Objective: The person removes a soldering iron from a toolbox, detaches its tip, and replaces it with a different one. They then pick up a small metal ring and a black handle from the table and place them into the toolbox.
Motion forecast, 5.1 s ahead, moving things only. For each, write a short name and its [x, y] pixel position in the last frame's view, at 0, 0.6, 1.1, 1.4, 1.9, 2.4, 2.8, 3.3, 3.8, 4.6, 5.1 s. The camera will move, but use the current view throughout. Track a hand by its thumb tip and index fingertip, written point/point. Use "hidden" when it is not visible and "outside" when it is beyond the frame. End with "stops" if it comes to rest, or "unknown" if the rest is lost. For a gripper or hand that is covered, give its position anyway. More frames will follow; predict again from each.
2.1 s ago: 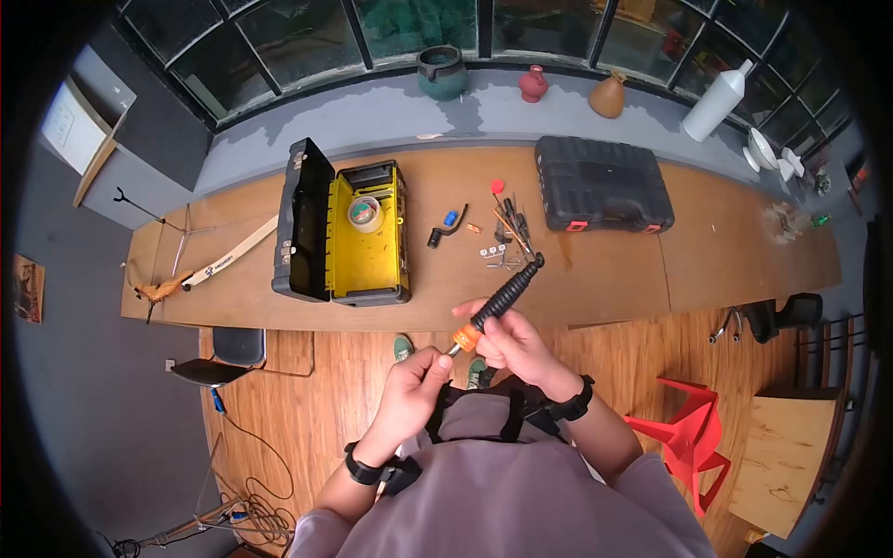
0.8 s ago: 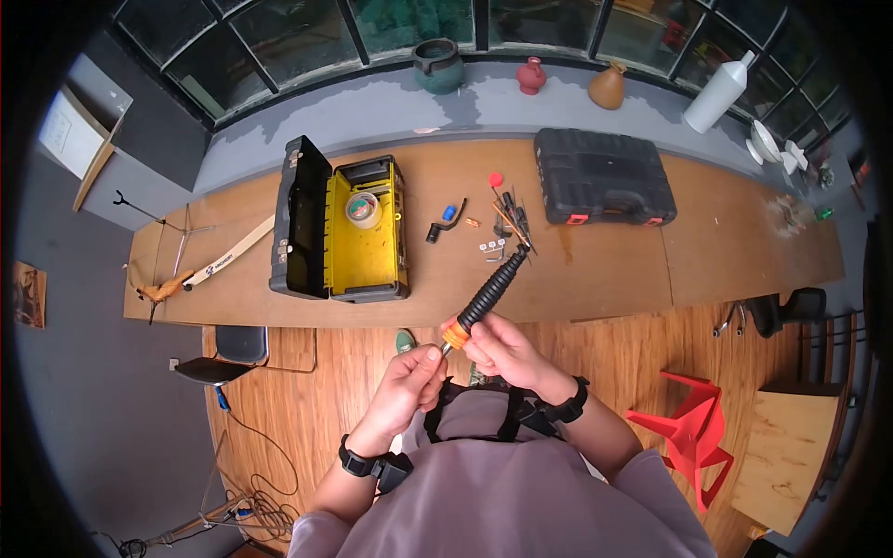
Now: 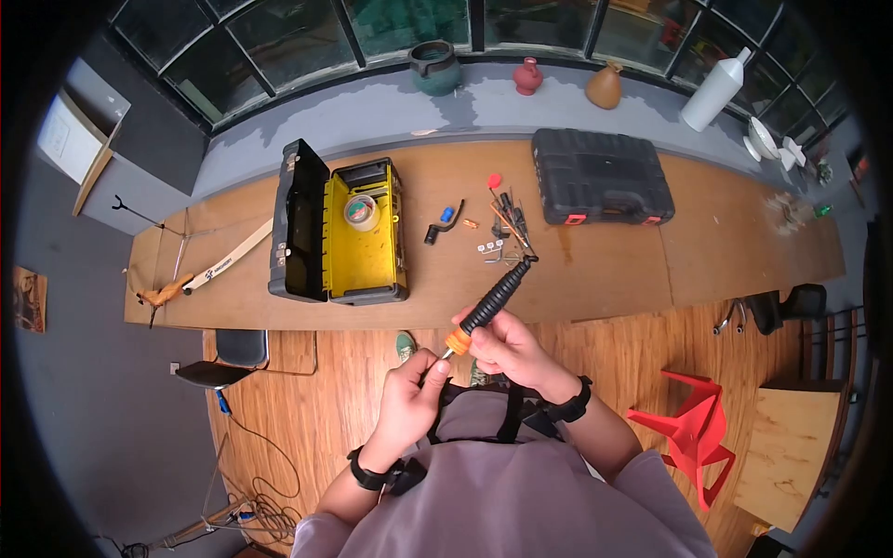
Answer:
orange soldering iron with black cord: [480, 318] [470, 322] [471, 324] [470, 325] [476, 327] [469, 327] [469, 316] [440, 295] [349, 228] [377, 241] [376, 242]
left hand: [445, 362]/[431, 373] [430, 359]/[434, 389] [436, 361]/[436, 390] [432, 362]/[435, 393] [443, 357]/[446, 384] [443, 350]/[445, 364] [454, 354]/[445, 332] [447, 330]/[432, 305] [363, 242]/[360, 249] [394, 254]/[380, 256] [392, 255]/[375, 253]
right hand: [476, 328]/[456, 319] [474, 327]/[451, 333] [471, 328]/[451, 329] [468, 331]/[447, 335] [471, 328]/[461, 338] [460, 318]/[459, 340] [455, 309]/[463, 331] [449, 288]/[446, 303] [484, 234]/[468, 255] [510, 254]/[487, 277] [510, 248]/[489, 270]

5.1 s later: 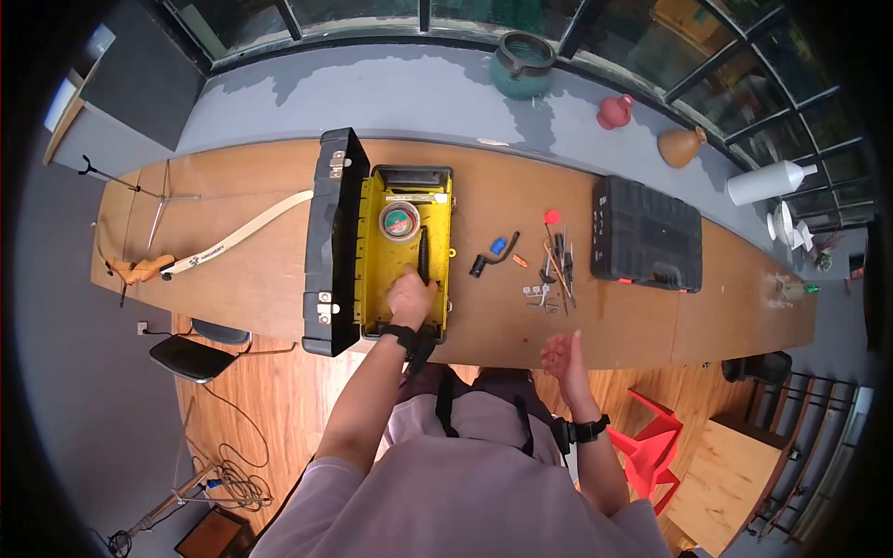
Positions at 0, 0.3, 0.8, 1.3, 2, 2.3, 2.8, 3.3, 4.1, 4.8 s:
black curved handle: [495, 259] [495, 259] [495, 259] [495, 259] [495, 259] [502, 256] [499, 259] [409, 279] [419, 277] [419, 277]
small blue plastic piece: [498, 246] [498, 246] [498, 246] [498, 246] [498, 246] [498, 246] [498, 246] [498, 246] [498, 246] [478, 291]
left hand: [432, 284]/[411, 274] [430, 283]/[406, 276] [437, 289]/[417, 287] [437, 289]/[419, 293] [424, 275]/[415, 271] [499, 266]/[496, 255] [517, 286]/[513, 281] [402, 297]/[393, 293] [425, 305]/[420, 295] [453, 325]/[445, 304]
right hand: [581, 330]/[551, 341] [588, 320]/[559, 333] [596, 310]/[568, 324] [590, 309]/[568, 321] [586, 329]/[582, 317] [594, 332]/[590, 322] [602, 339]/[597, 331] [586, 326]/[581, 319] [517, 274]/[522, 258] [488, 293]/[480, 269]

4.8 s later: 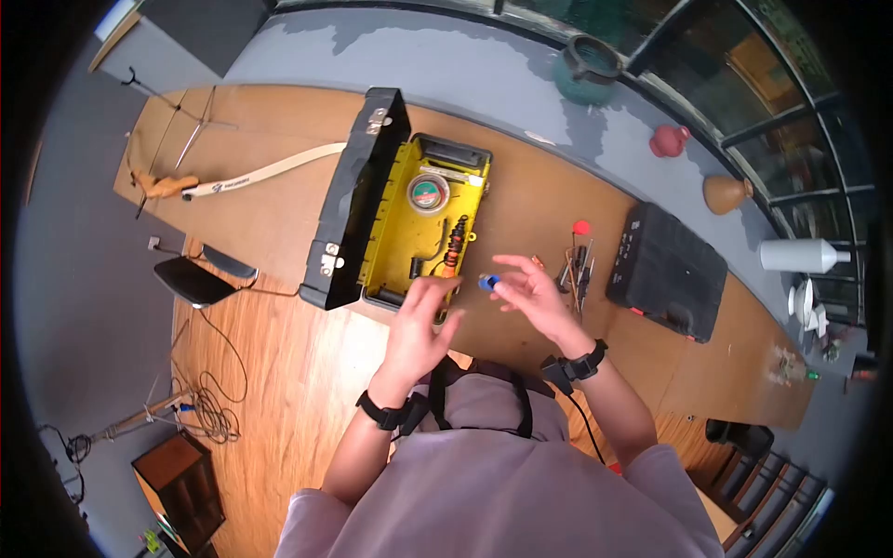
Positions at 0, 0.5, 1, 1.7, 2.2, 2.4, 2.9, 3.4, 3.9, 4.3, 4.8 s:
small blue plastic piece: [488, 282] [441, 207] [468, 199] stops
small orange metal sleeve: [537, 261] [537, 261] [538, 261] [598, 312] [604, 331] [602, 332] [597, 320] [601, 319] [595, 327] [588, 335] [582, 343]
left hand: [454, 309]/[452, 286] [453, 212]/[442, 203] [449, 274]/[444, 257] [593, 326]/[598, 304] [602, 337]/[606, 327] [600, 339]/[604, 328] [594, 329]/[596, 319] [597, 326]/[599, 314] [583, 330]/[588, 313] [573, 326]/[581, 328] [569, 340]/[573, 343]
right hand: [498, 287]/[496, 260] [563, 312]/[569, 303] [542, 266]/[548, 263] [605, 329]/[610, 313] [615, 349]/[628, 336] [610, 349]/[622, 337] [604, 339]/[612, 331] [608, 335]/[622, 322] [600, 340]/[615, 322] [590, 348]/[610, 324] [584, 349]/[589, 336]

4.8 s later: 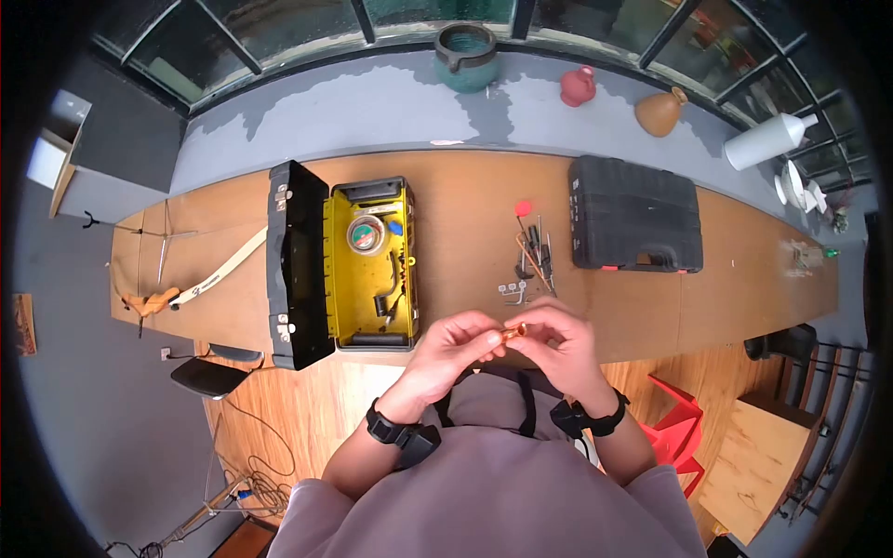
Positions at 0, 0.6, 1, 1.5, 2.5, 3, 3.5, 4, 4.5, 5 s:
orange soldering iron with black cord: [406, 283] [406, 283] [404, 290] [405, 287] [373, 286] [444, 301] [494, 320] [491, 324] [477, 384] [477, 451]
small orange metal sleeve: [512, 332] [518, 317] [504, 315] stops
left hand: [496, 333]/[506, 334] [395, 294]/[386, 292] [396, 298]/[395, 297] [397, 290]/[394, 289] [386, 298]/[380, 301] [439, 327]/[426, 321] [481, 339]/[465, 311] [476, 346]/[471, 311] [446, 383]/[444, 378] [421, 459]/[411, 465]
right hand: [513, 338]/[513, 323] [517, 314]/[518, 312] [505, 314]/[504, 312] [527, 310]/[524, 303] [522, 305]/[516, 300] [442, 301]/[448, 254] [527, 271]/[520, 261] [482, 326]/[481, 297] [548, 344]/[548, 363] [605, 364]/[612, 372]

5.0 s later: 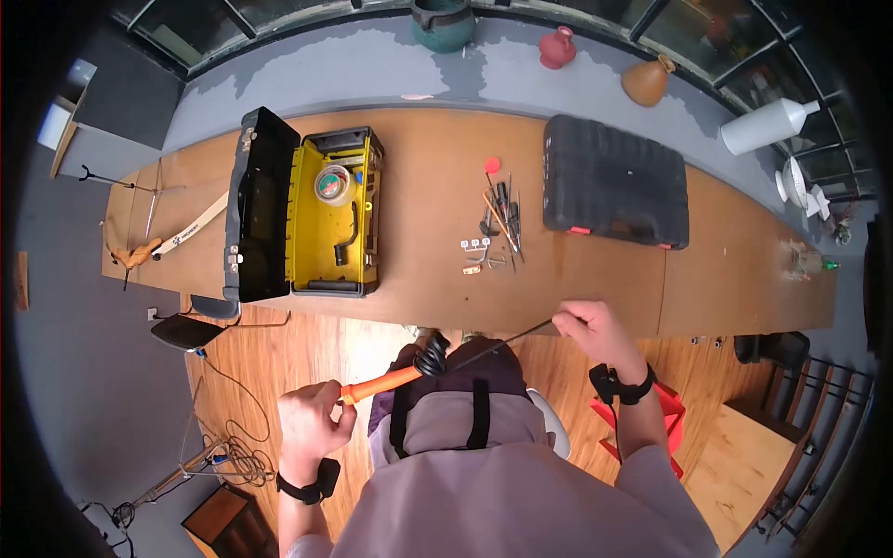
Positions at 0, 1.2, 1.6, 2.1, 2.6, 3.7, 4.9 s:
orange soldering iron with black cord: [380, 385] [171, 462] [226, 465] [249, 476] [239, 466] [263, 494] [259, 488]
left hand: [342, 400]/[330, 405] [153, 450]/[161, 456] [200, 449]/[206, 468] [271, 477]/[263, 466] [242, 473]/[236, 471] [258, 487]/[280, 491] [270, 492]/[263, 485]
right hand: [555, 317]/[565, 329] [628, 361]/[623, 376] [273, 499]/[245, 463] [260, 485]/[255, 479] [331, 461]/[340, 464] [267, 492]/[258, 479] [268, 487]/[258, 467]

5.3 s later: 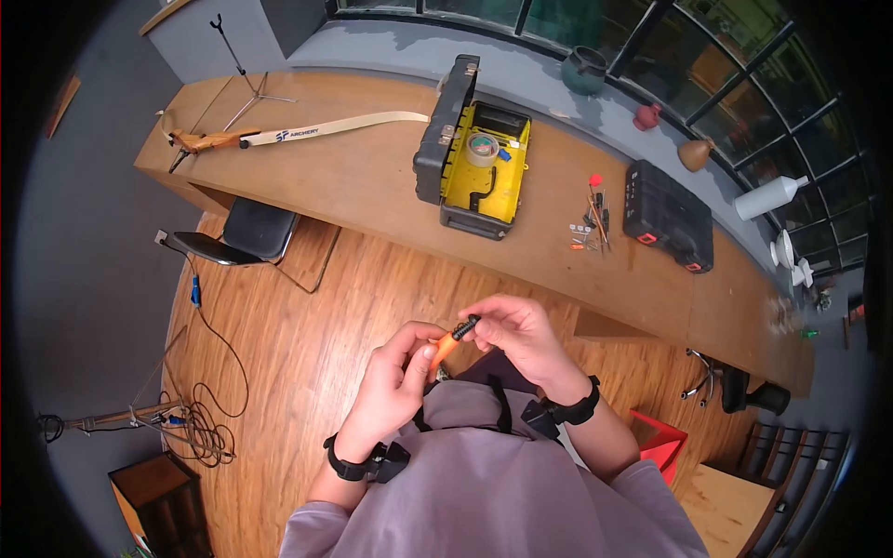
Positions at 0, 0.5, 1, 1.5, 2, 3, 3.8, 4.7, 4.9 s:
left hand: [434, 342]/[439, 339] [457, 360]/[442, 354] [443, 349]/[452, 359] [449, 355]/[435, 349] [440, 360]/[427, 346] [441, 361]/[436, 356] [436, 349]/[433, 341] [457, 369]/[442, 355] [455, 371]/[440, 356]
right hand: [476, 323]/[462, 310] [479, 321]/[466, 307] [479, 322]/[464, 312] [479, 327]/[464, 315] [487, 326]/[468, 314] [484, 319]/[466, 308] [483, 324]/[468, 311] [502, 313]/[469, 333] [500, 317]/[470, 335]

